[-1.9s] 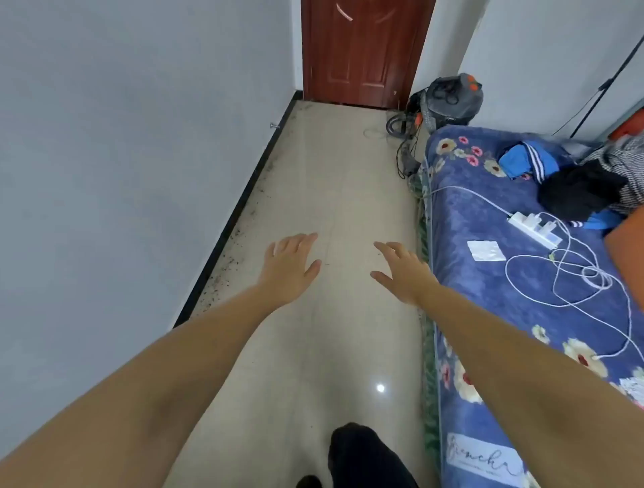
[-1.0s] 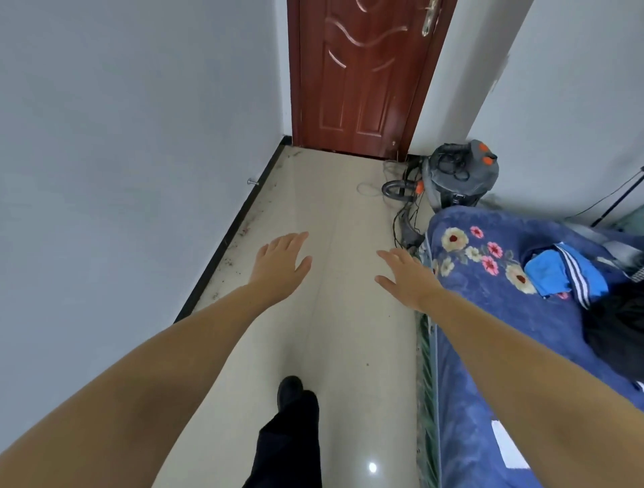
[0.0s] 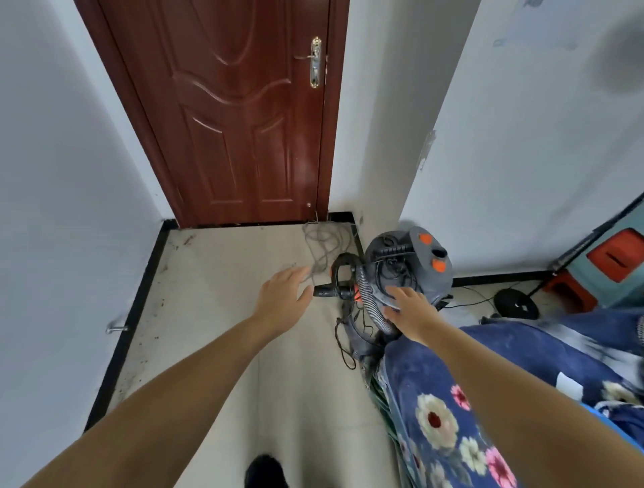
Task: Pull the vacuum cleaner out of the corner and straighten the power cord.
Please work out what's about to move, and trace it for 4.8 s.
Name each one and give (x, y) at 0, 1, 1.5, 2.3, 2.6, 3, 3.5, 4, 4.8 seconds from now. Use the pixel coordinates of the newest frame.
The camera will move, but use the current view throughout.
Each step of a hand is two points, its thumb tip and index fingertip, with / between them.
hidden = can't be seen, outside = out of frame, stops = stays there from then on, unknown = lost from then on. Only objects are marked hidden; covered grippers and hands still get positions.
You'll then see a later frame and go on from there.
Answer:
gray canister vacuum cleaner: (404, 274) (406, 269) (408, 285) (377, 299) (362, 297) (329, 317) (311, 364) (298, 443) outside
left hand: (309, 285)/(310, 265) (379, 217)/(380, 215) (393, 247)/(387, 231) (354, 268)/(340, 252) (333, 280)/(315, 266) (298, 306)/(277, 293) (276, 368)/(246, 356) outside/(212, 475) outside
right hand: (383, 306)/(386, 285) (402, 243)/(405, 251) (410, 253)/(403, 264) (375, 270)/(371, 283) (359, 276)/(354, 288) (324, 297)/(323, 311) (304, 354)/(306, 367) (284, 466)/(288, 476) outside

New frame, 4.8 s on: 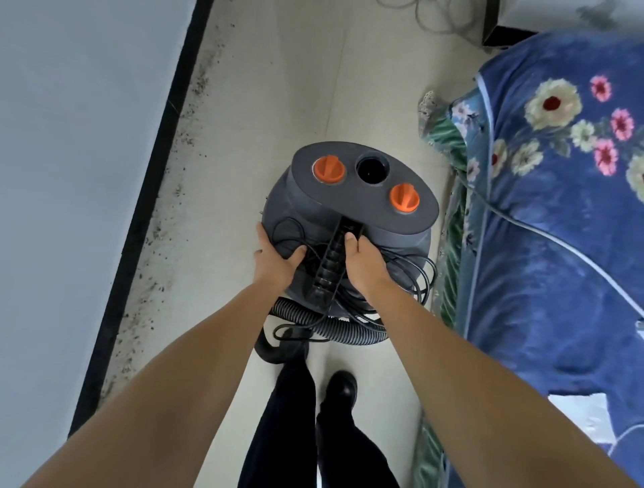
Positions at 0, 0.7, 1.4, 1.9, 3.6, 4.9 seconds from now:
gray canister vacuum cleaner: (348, 231) (339, 258) (334, 248) stops
black power cord with plug: (372, 292) (359, 342) (374, 376) outside hidden hidden
left hand: (304, 246)/(257, 221) (301, 311)/(257, 286) (337, 339)/(326, 302) outside/(397, 446) unknown
right hand: (349, 234)/(346, 249) (341, 331)/(353, 285) (394, 367)/(398, 344) outside/(447, 483) unknown

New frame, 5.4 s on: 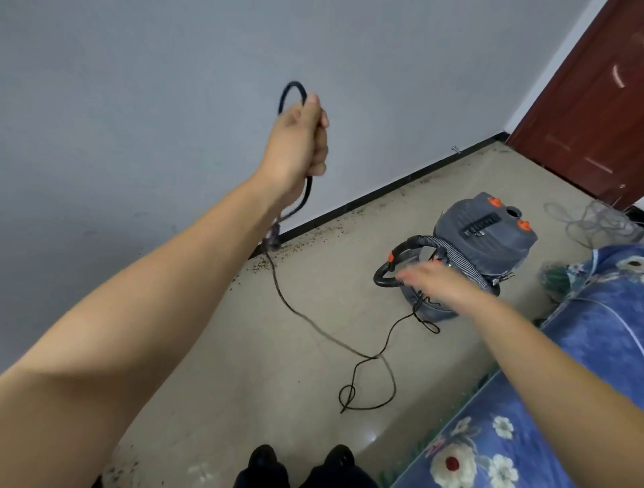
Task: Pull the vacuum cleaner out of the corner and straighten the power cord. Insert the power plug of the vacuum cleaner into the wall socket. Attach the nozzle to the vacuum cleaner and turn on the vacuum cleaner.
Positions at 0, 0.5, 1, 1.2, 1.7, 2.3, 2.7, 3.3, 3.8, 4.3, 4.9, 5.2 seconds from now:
black power cord with plug: (302, 314) (277, 338) (151, 347) (132, 333) (154, 267) (182, 300) (174, 295) (168, 289) (173, 290) (362, 378) stops
left hand: (311, 98)/(318, 123) (274, 342)/(271, 364) (184, 288)/(186, 304) (150, 298)/(153, 309) (161, 281)/(158, 287) (168, 301)/(174, 301) (147, 272)/(135, 252) (146, 265)/(133, 253) (146, 274)/(134, 254) (121, 226)/(121, 228) (124, 156)/(128, 154) (204, 158)/(211, 157)
right hand: (402, 269)/(394, 278) (310, 205)/(302, 211) (112, 204)/(103, 240) (88, 218)/(74, 248) (129, 224)/(122, 229) (157, 270)/(156, 272) (151, 264)/(149, 268) (147, 259)/(145, 265) (148, 262)/(149, 270) (149, 230)/(150, 226) (166, 161)/(170, 151) (245, 195)/(256, 186)

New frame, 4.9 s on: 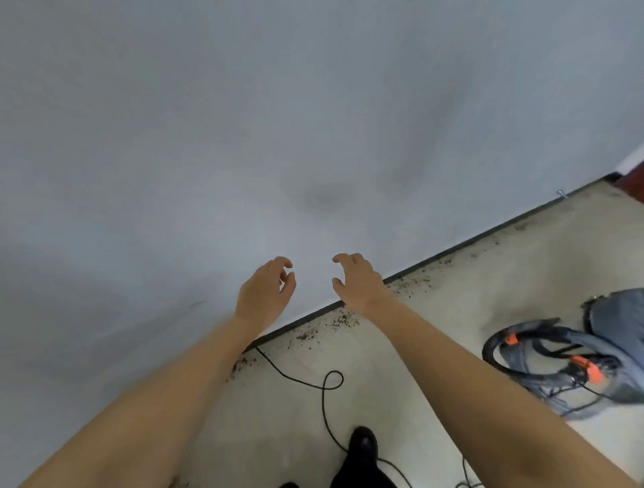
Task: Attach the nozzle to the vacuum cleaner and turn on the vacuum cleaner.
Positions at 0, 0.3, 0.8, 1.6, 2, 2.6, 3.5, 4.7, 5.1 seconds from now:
vacuum hose with black and orange nozzle: (528, 342) (528, 342) (528, 342) (528, 342) (528, 342) (554, 374) outside outside (594, 291)
left hand: (290, 271)/(290, 263) (419, 304)/(419, 294) outside outside outside (628, 344)/(634, 350) outside outside outside
right hand: (335, 274)/(334, 255) (462, 351)/(465, 329) outside outside outside outside outside outside outside

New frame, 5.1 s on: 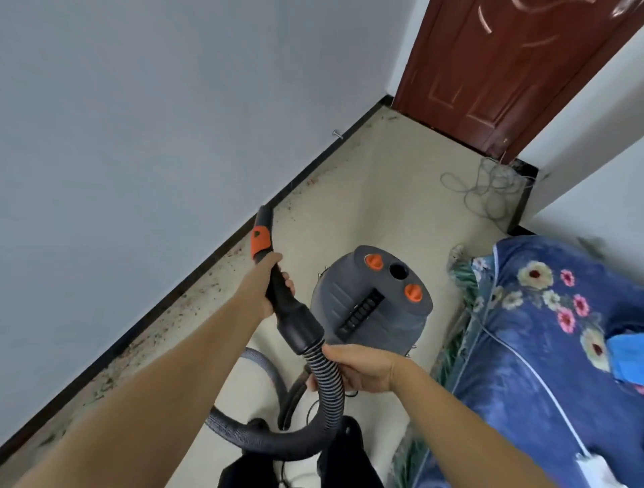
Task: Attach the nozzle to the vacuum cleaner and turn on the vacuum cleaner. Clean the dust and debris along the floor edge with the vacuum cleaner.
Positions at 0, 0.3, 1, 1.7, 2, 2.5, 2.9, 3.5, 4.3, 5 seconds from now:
vacuum hose with black and orange nozzle: (277, 287) (323, 316) (377, 329) (377, 320) (345, 303) (109, 414) outside hidden outside outside
left hand: (288, 258)/(282, 270) (336, 298)/(334, 305) (395, 319)/(395, 325) (396, 312)/(395, 316) (366, 311)/(366, 315) (245, 460)/(190, 468) outside unknown
right hand: (314, 347)/(308, 369) (391, 358)/(390, 367) (416, 297)/(411, 289) (411, 291)/(413, 294) (345, 278)/(368, 291) (39, 468)/(71, 439) unknown

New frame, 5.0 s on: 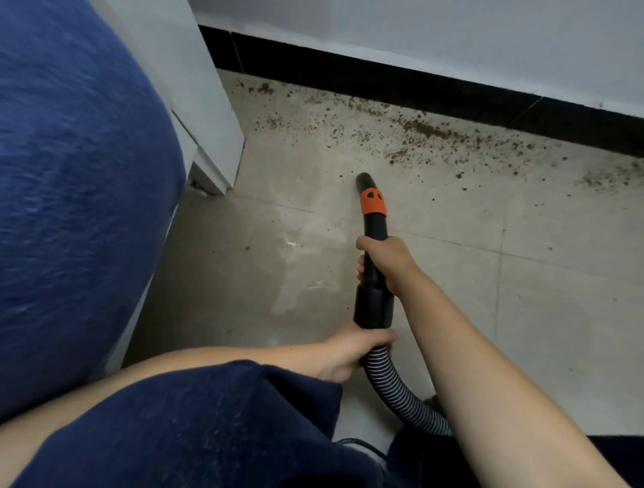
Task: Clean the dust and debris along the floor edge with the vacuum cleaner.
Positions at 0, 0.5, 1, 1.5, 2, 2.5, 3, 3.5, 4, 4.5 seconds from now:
vacuum hose with black and orange nozzle: (374, 241) (317, 280) (376, 231) (305, 209) (346, 201) (271, 176) (342, 189) (315, 172) (278, 140) (293, 141)
left hand: (395, 341)/(392, 336) (410, 358)/(407, 351) (390, 327)/(385, 324) (347, 285)/(344, 282) (361, 290)/(357, 283) (305, 248)/(302, 245) (341, 273)/(338, 268) (340, 250)/(336, 247) (338, 200)/(330, 194) (329, 219)/(325, 215)
right hand: (356, 250)/(362, 250) (310, 302)/(315, 298) (356, 240)/(362, 240) (290, 219)/(296, 220) (327, 210)/(334, 212) (253, 183)/(260, 183) (323, 194)/(327, 197) (297, 178)/(303, 180) (266, 154)/(270, 151) (276, 152)/(283, 154)

